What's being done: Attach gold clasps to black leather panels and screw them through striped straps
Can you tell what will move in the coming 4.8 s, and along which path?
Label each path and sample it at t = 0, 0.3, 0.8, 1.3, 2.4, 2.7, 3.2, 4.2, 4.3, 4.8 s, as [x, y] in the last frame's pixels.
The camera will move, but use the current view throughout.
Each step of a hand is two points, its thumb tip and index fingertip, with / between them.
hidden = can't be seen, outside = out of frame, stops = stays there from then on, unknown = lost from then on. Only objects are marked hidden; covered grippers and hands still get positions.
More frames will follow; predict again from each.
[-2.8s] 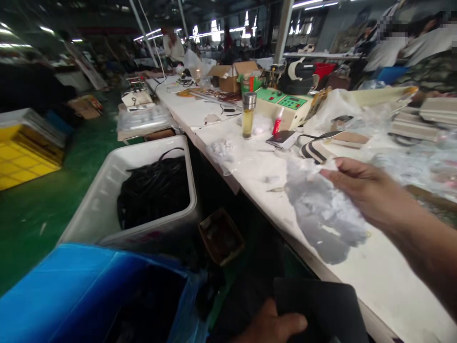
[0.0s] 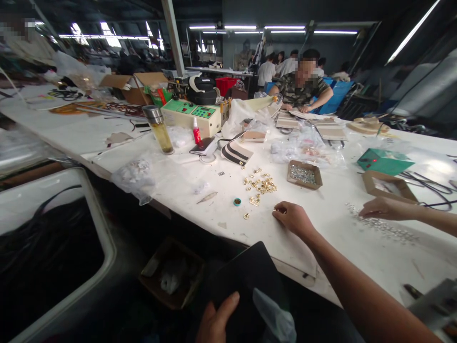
black leather panel with striped beige side: hidden [250, 286] [277, 283] [292, 295] [307, 309] [300, 312] outside outside outside [288, 305]
small gold clasp: hidden [280, 207] [319, 282] [327, 311] [335, 318] [342, 329] [321, 336] hidden hidden hidden
right hand: [276, 213]/[275, 212] [279, 215]/[279, 215] [319, 287]/[316, 281] [325, 316]/[322, 316] [334, 319]/[336, 322] [342, 329]/[340, 331] outside outside/[345, 340] [342, 328]/[322, 320] [311, 271]/[302, 271]

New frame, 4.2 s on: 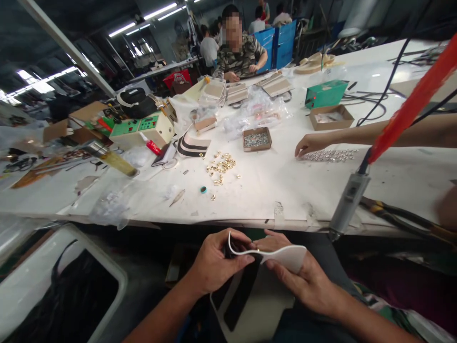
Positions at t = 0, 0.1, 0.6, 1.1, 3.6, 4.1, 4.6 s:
black leather panel with striped beige side: [251, 286] [246, 277] [234, 252] [240, 255] [254, 223] [252, 229] [245, 253]
left hand: [253, 257]/[249, 247] [250, 243]/[247, 238] [243, 217]/[244, 210] [247, 214]/[249, 208] [249, 212]/[249, 207] [248, 213]/[249, 208] [251, 216]/[250, 211]
right hand: [269, 264]/[258, 256] [263, 249]/[257, 251] [248, 221]/[249, 223] [255, 211]/[259, 219] unknown

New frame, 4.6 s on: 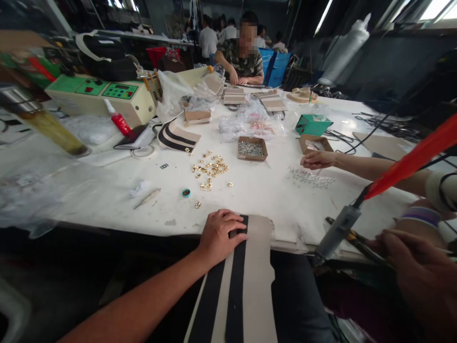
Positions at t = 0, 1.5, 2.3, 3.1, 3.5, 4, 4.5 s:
black leather panel with striped beige side: [236, 281] [238, 293] [240, 292] [235, 293] [235, 293] [237, 292] [237, 295]
grey electric screwdriver: [336, 234] [336, 234] hidden [274, 198] [272, 199] [268, 200] [265, 200]

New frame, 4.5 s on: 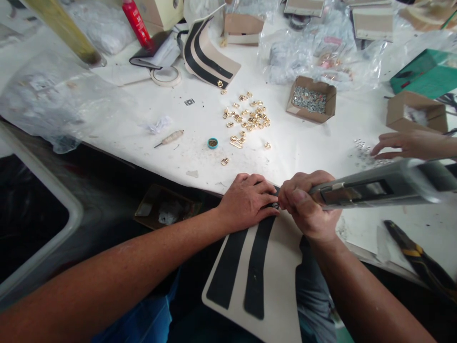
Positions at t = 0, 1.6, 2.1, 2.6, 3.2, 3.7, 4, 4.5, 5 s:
black leather panel with striped beige side: [253, 267] hidden hidden hidden [190, 259] [182, 263] [179, 294] outside outside
small gold clasp: [224, 161] [224, 161] [224, 161] [224, 161] [224, 161] [217, 203] [209, 254] [233, 276] [255, 261]
grey electric screwdriver: [368, 188] hidden hidden [383, 243] stops
small silver backing plate: [275, 205] hidden hidden hidden [214, 278] [198, 284] hidden hidden hidden
left hand: [281, 213]/[277, 203] [280, 229]/[281, 214] unknown

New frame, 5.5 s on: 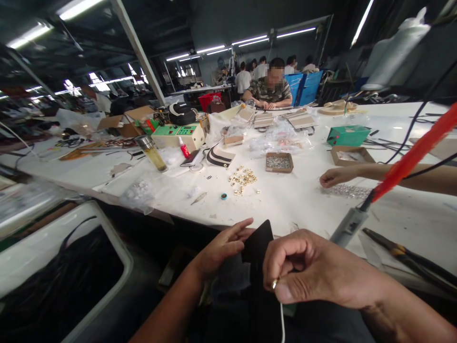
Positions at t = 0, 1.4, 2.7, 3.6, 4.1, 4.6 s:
black leather panel with striped beige side: [263, 281] [256, 248] [258, 254] [283, 280] [278, 251] [275, 239]
small gold clasp: [275, 283] [268, 250] [253, 247] [272, 271] [272, 250] [271, 244]
left hand: [243, 247]/[253, 223] [256, 260]/[256, 253] [256, 303]/[252, 256] [275, 278]/[279, 269] [269, 247]/[273, 240] [264, 236]/[268, 235]
right hand: [283, 310]/[277, 292] [272, 251]/[271, 256] [263, 278]/[259, 248] [293, 281]/[277, 258] [281, 251]/[271, 234] [275, 239]/[269, 235]

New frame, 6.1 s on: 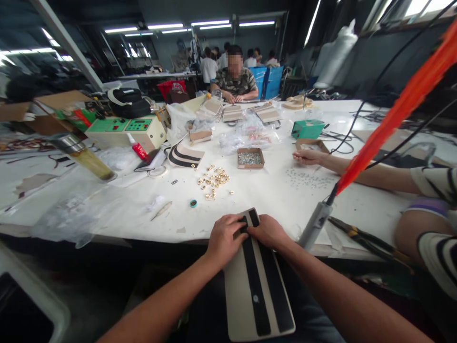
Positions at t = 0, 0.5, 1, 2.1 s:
black leather panel with striped beige side: [256, 278] [250, 261] [249, 252] [253, 274]
right hand: [249, 229]/[251, 230] [263, 189]/[267, 186] [274, 182]/[279, 181] [267, 195]/[269, 193]

